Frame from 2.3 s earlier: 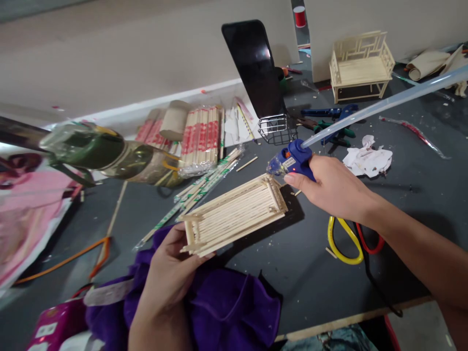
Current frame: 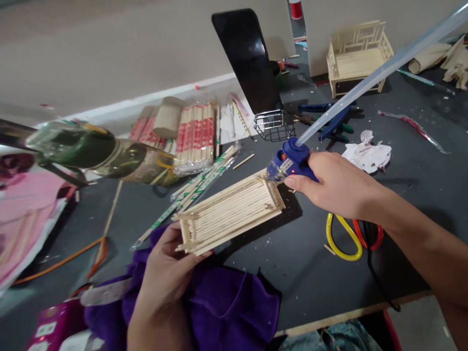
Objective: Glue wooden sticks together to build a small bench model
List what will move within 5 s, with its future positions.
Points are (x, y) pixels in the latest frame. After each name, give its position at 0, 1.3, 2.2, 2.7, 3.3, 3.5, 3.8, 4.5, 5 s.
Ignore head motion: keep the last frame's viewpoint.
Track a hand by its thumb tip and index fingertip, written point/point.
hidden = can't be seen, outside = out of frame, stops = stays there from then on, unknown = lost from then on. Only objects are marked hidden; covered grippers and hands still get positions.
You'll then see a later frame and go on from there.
long wooden stick bench model: (231, 212) (231, 211) (230, 211) (230, 210) (230, 211) (231, 211) (230, 210) (230, 211) (236, 203)
blue hot glue gun: (293, 162) (295, 166) (296, 167) (295, 168) (295, 171) (296, 171) (297, 171) (301, 173) (319, 185)
right hand: (287, 181)/(302, 187) (289, 188)/(308, 191) (292, 190)/(311, 195) (290, 190)/(311, 193) (294, 193)/(312, 196) (294, 194)/(314, 196) (294, 194)/(316, 196) (296, 196)/(323, 195) (311, 207)/(323, 214)

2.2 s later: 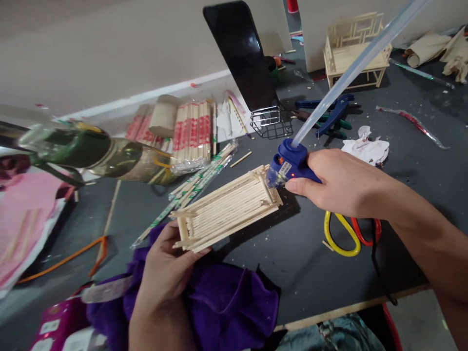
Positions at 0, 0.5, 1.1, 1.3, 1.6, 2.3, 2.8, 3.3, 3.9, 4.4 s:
long wooden stick bench model: (228, 209) (228, 208) (229, 209) (229, 209) (228, 208) (228, 208) (234, 201) stops
blue hot glue gun: (292, 164) (290, 164) (291, 167) (292, 167) (292, 168) (296, 169) (315, 181) (318, 185) (321, 184) (323, 182)
right hand: (287, 186)/(307, 191) (286, 187)/(307, 190) (290, 189)/(308, 192) (290, 191)/(310, 192) (290, 190)/(312, 192) (292, 193)/(319, 191) (308, 203)/(320, 210) (308, 203)/(331, 212) (311, 201)/(332, 213) (314, 202)/(333, 212)

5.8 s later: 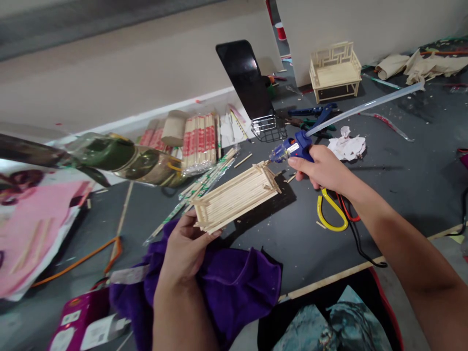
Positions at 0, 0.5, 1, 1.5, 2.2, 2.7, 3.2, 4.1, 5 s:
long wooden stick bench model: (236, 197) (236, 199) (236, 199) (236, 198) (236, 198) (236, 198) (238, 199) (243, 193) (246, 190)
blue hot glue gun: (296, 148) (288, 149) (288, 148) (288, 147) (289, 147) (287, 147) (288, 147) (308, 150) (339, 158)
left hand: (224, 230)/(207, 213) (224, 231)/(206, 215) (224, 231)/(205, 215) (225, 231)/(206, 215) (225, 234)/(207, 214) (225, 232)/(207, 214) (226, 235)/(207, 213) (227, 230)/(210, 210) (228, 225)/(217, 204)
right hand: (287, 161)/(292, 169) (280, 161)/(287, 168) (279, 162)/(289, 171) (280, 160)/(290, 167) (283, 158)/(292, 166) (281, 159)/(291, 166) (283, 159)/(294, 167) (301, 152)/(308, 164) unknown

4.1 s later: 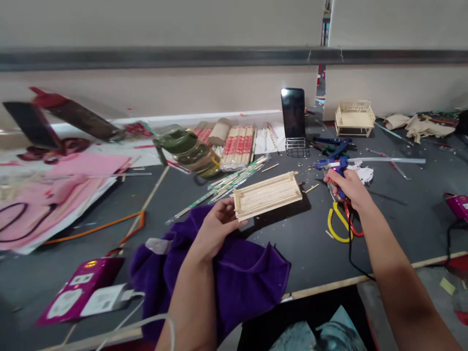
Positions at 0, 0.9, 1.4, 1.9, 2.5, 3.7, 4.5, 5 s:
long wooden stick bench model: (267, 195) (274, 192) (276, 191) (275, 193) (267, 190) (272, 188) (290, 186) (287, 194)
blue hot glue gun: (337, 169) (357, 175) (367, 177) stops
left hand: (249, 223)/(237, 204) (254, 218)/(246, 200) (256, 217)/(246, 198) (254, 219)/(241, 198) (245, 211)/(236, 198) (235, 198)/(236, 193) (250, 175)/(264, 175) unknown

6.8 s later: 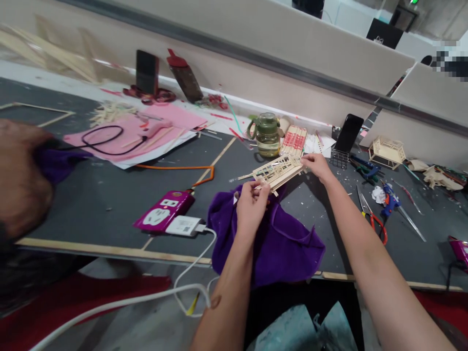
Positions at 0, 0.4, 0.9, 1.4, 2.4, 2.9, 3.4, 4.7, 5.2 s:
long wooden stick bench model: (278, 173) (303, 174) (326, 182) (319, 180) stops
left hand: (269, 186)/(262, 186) (286, 191)/(284, 188) (301, 194)/(300, 189) (306, 186)/(300, 181) (301, 169)/(298, 167) (300, 169)/(299, 170) (300, 169)/(298, 170) (302, 168)/(298, 169) (304, 172)/(297, 168)
right hand: (301, 161)/(301, 162) (327, 180)/(327, 174) (348, 193)/(348, 188) (341, 194)/(336, 187) (346, 174)/(344, 171) (341, 172)/(338, 172) (340, 171)/(337, 172) (341, 170)/(336, 171) (344, 174)/(341, 174)

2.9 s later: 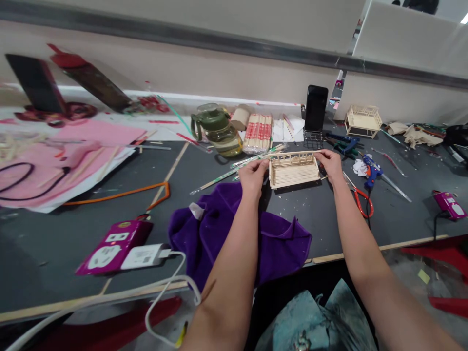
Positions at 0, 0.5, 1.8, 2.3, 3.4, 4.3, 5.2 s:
right hand: (315, 153)/(313, 154) (314, 152)/(312, 154) (315, 150)/(312, 153) (320, 155)/(318, 155) (319, 156)/(318, 157) (320, 155)/(319, 156) (312, 162)/(318, 164)

